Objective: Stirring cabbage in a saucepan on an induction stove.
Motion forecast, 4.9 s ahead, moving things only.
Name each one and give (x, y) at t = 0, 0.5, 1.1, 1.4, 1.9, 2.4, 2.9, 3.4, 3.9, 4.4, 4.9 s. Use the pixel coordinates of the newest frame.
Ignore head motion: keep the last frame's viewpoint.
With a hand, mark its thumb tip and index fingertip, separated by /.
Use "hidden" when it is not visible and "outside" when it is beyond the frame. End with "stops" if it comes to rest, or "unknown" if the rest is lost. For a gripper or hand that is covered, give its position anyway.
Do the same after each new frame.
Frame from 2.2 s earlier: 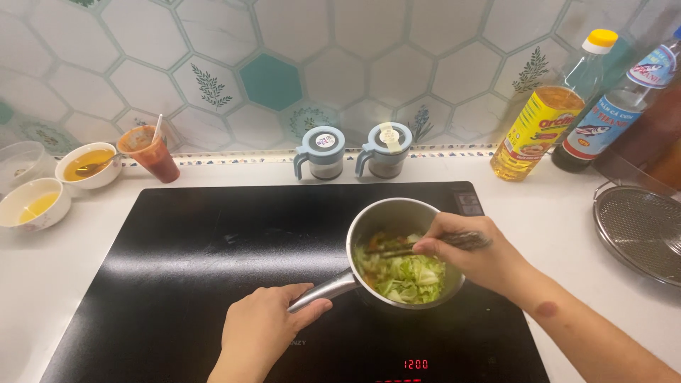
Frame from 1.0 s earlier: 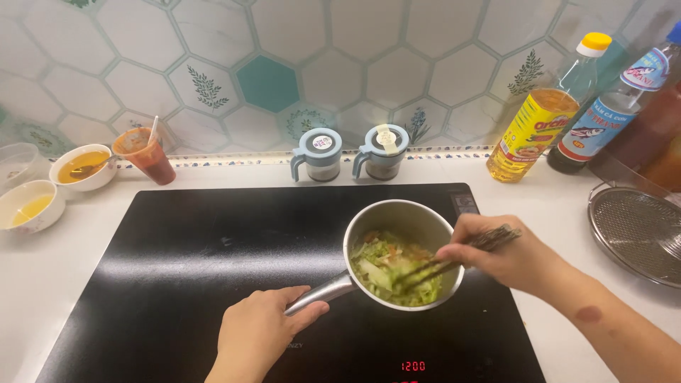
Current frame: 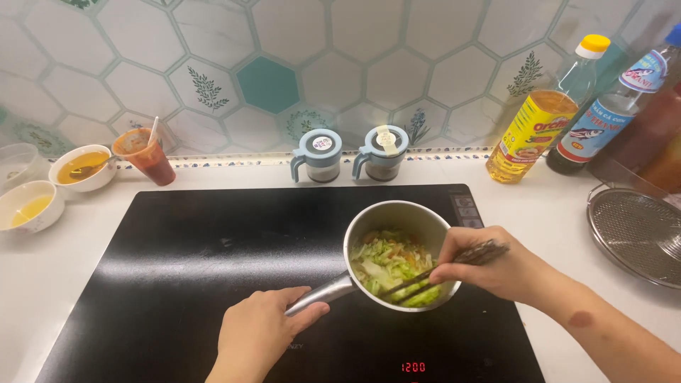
pair of dark chopsticks: (444, 272) (448, 238) (431, 245) (420, 263) (437, 255) (464, 228) (474, 257) (471, 232) (469, 240) (472, 230) (473, 232)
right hand: (437, 277)/(442, 268) (437, 243)/(442, 241) (425, 234)/(430, 240) (412, 243)/(411, 257) (430, 252)/(434, 254) (455, 228)/(455, 228) (465, 246)/(468, 249) (456, 233)/(460, 231) (467, 210)/(470, 230) (468, 220)/(468, 224) (461, 219)/(461, 226)

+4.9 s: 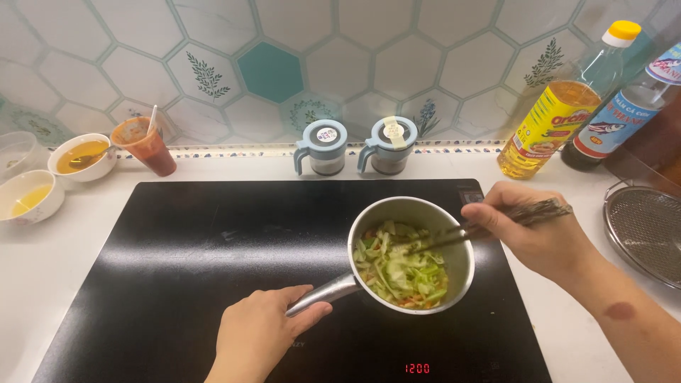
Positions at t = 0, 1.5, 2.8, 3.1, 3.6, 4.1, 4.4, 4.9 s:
pair of dark chopsticks: (485, 227) (431, 246) (463, 250) (457, 249) (466, 259) (462, 267) (496, 242) (485, 250)
right hand: (473, 213)/(472, 220) (429, 226)/(432, 239) (459, 238)/(456, 243) (451, 246)/(452, 247) (464, 249)/(464, 255) (452, 264)/(456, 261) (486, 231)/(492, 240) (478, 248)/(478, 249)

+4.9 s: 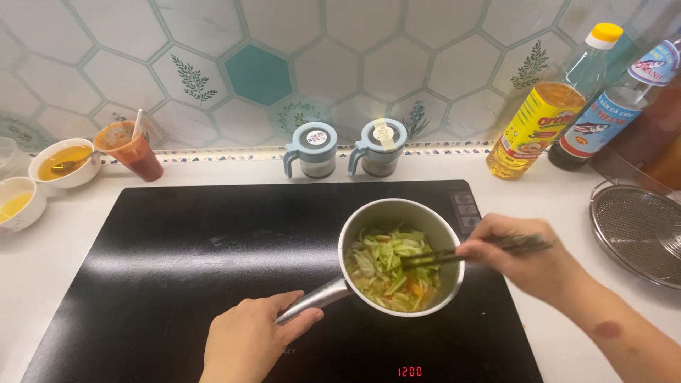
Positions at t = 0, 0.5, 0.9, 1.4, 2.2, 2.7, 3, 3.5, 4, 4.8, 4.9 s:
pair of dark chopsticks: (475, 252) (454, 260) (467, 255) (486, 251) (456, 245) (446, 238) (476, 230) (465, 254) (457, 235) (428, 260) (440, 255)
right hand: (468, 250)/(468, 251) (443, 257)/(451, 258) (446, 248)/(457, 250) (472, 225)/(471, 240) (446, 246)/(449, 243) (441, 226)/(443, 234) (476, 215)/(472, 223) (471, 239)/(466, 245) (445, 236)/(447, 232) (419, 274)/(424, 263) (430, 258)/(432, 252)

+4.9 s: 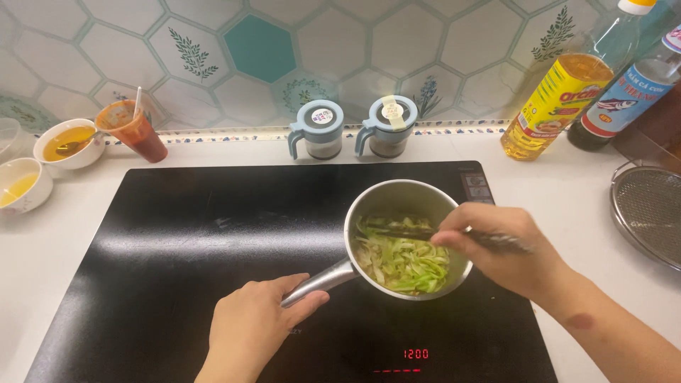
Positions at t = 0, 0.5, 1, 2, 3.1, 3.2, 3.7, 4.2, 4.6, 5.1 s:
pair of dark chopsticks: (450, 236) (482, 221) (467, 255) (501, 217) (455, 240) (475, 233) (506, 201) (468, 256) (495, 206) (477, 232)
right hand: (439, 239)/(442, 234) (477, 211)/(481, 217) (463, 259)/(467, 253) (490, 209)/(490, 211) (450, 242)/(451, 240) (471, 224)/(471, 227) (497, 193)/(502, 196) (454, 244)/(471, 246) (483, 204)/(487, 203) (477, 190)/(476, 213)

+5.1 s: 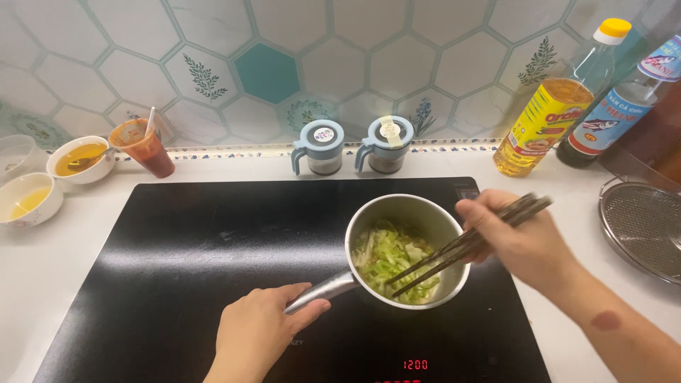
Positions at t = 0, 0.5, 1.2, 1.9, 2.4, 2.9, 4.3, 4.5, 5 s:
pair of dark chopsticks: (468, 245) (449, 244) (427, 268) (461, 245) (427, 253) (452, 249) (446, 241) (453, 249) (476, 223)
right hand: (467, 206)/(467, 227) (440, 247)/(444, 242) (422, 265)/(425, 265) (458, 230)/(455, 238) (423, 247)/(422, 251) (444, 244)/(444, 245) (436, 244)/(439, 243) (448, 239)/(449, 245) (465, 216)/(465, 217)

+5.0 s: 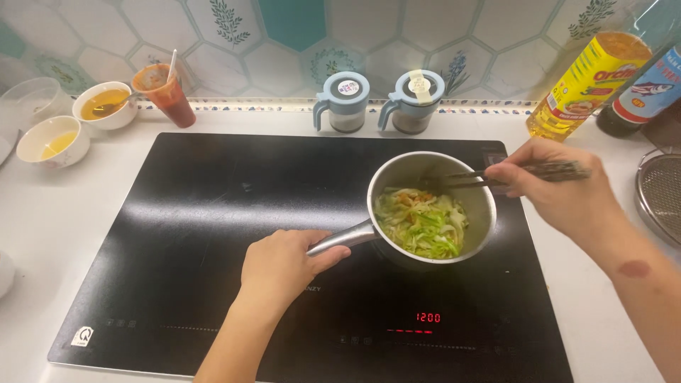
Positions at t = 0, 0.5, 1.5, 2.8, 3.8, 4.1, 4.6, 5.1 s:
pair of dark chopsticks: (509, 176) (467, 221) (507, 183) (501, 185) (503, 195) (498, 204) (509, 198) (519, 191)
right hand: (497, 168)/(497, 170) (453, 218)/(463, 222) (499, 175)/(505, 177) (497, 176)/(498, 181) (498, 193)/(498, 192) (484, 200)/(494, 203) (496, 192)/(502, 197) (503, 187)/(520, 184)

